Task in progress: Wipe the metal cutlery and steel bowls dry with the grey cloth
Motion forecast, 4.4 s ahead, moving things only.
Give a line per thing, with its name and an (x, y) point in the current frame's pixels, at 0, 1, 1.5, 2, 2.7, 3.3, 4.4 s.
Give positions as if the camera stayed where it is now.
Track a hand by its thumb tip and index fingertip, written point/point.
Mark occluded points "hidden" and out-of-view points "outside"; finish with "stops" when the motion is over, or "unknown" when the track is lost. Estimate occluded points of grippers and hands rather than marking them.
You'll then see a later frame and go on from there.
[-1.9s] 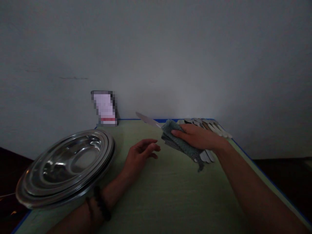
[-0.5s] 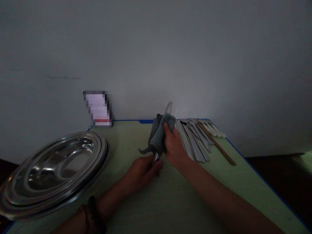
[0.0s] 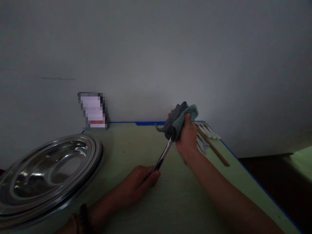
steel table knife: (169, 145) (167, 138) (158, 134) (171, 146) (162, 149) (160, 143) (164, 145)
grey cloth: (177, 120) (167, 128) (151, 137) (180, 123) (168, 130) (160, 134) hidden
left hand: (160, 173)/(156, 188) (159, 167)/(162, 175) (151, 157)/(147, 175) (161, 174)/(156, 186) (159, 165)/(157, 171) (153, 156)/(153, 164) (155, 159)/(153, 170)
right hand: (186, 113)/(176, 113) (175, 120)/(165, 120) (157, 131)/(155, 130) (188, 114)/(182, 114) (176, 120)/(167, 125) (172, 124)/(162, 132) unknown

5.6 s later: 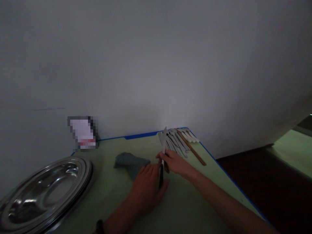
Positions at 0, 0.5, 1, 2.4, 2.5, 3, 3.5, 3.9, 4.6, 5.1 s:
grey cloth: (131, 163) (132, 160) (138, 156) (138, 152) stops
left hand: (164, 180)/(164, 169) (159, 162)/(162, 155) (166, 164)/(169, 155) (167, 166)/(167, 154) (167, 165)/(166, 153) (165, 162)/(167, 149) (166, 160)/(165, 147) (168, 159)/(171, 149) (169, 154)/(171, 145) (167, 153)/(167, 144)
right hand: (160, 152)/(157, 159) (165, 146)/(166, 149) (165, 145)/(163, 143) (172, 159)/(169, 151) (171, 158)/(171, 150) (172, 157)/(169, 148) (172, 159)/(168, 152) (176, 156)/(174, 151) (175, 158)/(172, 152) (174, 158)/(173, 151)

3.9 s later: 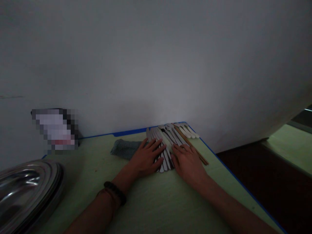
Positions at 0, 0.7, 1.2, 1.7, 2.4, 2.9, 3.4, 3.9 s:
left hand: (164, 159)/(167, 147) (164, 153)/(167, 143) (162, 152)/(163, 141) (162, 151)/(156, 138) (161, 151)/(157, 140) (167, 157)/(169, 147) (176, 150)/(177, 141) (177, 149)/(175, 139)
right hand: (173, 155)/(170, 150) (172, 158)/(168, 150) (170, 157)/(169, 149) (168, 160)/(167, 149) (167, 159)/(163, 149) (177, 156)/(171, 152) (185, 147)/(181, 141) (184, 147)/(180, 140)

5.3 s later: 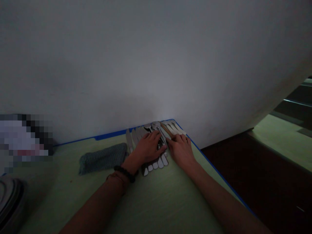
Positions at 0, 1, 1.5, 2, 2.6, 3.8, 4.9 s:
grey cloth: (103, 159) (103, 159) (103, 159) (103, 159) (96, 174) (105, 142) (87, 161)
small steel bowl: outside outside outside outside outside (61, 184) (88, 168)
left hand: (167, 146)/(162, 135) (156, 155)/(152, 141) (125, 169)/(128, 153) outside outside unknown
right hand: (171, 144)/(167, 140) (179, 146)/(173, 140) (147, 160)/(141, 152) (119, 169)/(121, 153) (102, 180)/(99, 166) (117, 124)/(121, 127) (85, 154)/(100, 143)

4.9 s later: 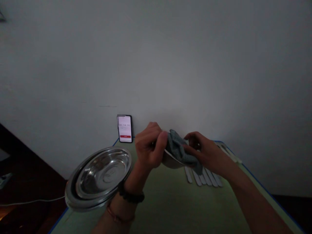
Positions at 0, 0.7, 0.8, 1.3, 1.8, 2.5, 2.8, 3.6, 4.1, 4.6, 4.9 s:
grey cloth: (181, 150) (186, 134) (188, 134) (198, 157) (189, 135) (184, 141) (188, 137) (191, 144) (187, 141) (187, 144) (198, 136)
small steel bowl: (173, 155) (177, 139) (177, 140) (178, 167) (171, 157) (180, 166) (178, 148) (183, 162) (178, 133) (171, 161) (178, 154)
left hand: (166, 135)/(159, 151) (175, 140)/(172, 113) (174, 143)/(172, 113) (172, 161)/(189, 143) (169, 140)/(174, 140) (179, 147)/(184, 145) (174, 138)/(178, 127) (186, 145)/(190, 140) (173, 128)/(171, 117) (178, 138)/(179, 132) (177, 142)/(189, 125)
right hand: (183, 145)/(184, 141) (185, 138)/(185, 135) (187, 137)/(187, 134) (200, 163)/(196, 155) (204, 132)/(192, 127) (183, 141)/(184, 139) (193, 132)/(202, 123) (183, 139)/(187, 135) (183, 137)/(185, 131) (182, 141)/(180, 134) (190, 135)/(191, 131)

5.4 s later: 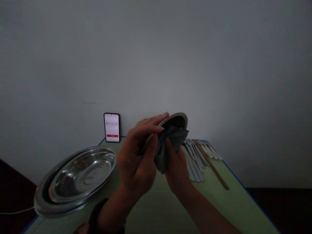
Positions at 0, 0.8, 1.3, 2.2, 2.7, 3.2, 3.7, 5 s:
grey cloth: (170, 144) (184, 133) (174, 137) (170, 140) (177, 136) (172, 139) (177, 135) (178, 134)
small steel bowl: (166, 135) (168, 147) (162, 143) (163, 136) (164, 156) (166, 159) (164, 145) (165, 132)
left hand: (155, 133)/(160, 127) (163, 152)/(176, 136) (154, 140)/(158, 118) (159, 147)/(153, 120) (160, 137)/(166, 119) (163, 137)/(171, 132) (158, 129)/(166, 122) (155, 128)/(156, 127)
right hand: (169, 139)/(163, 134) (175, 131)/(175, 134) (170, 135)/(170, 131) (165, 136)/(162, 135) (174, 137)/(174, 126) (172, 139)/(172, 123) (175, 131)/(176, 130) (178, 129)/(175, 125)

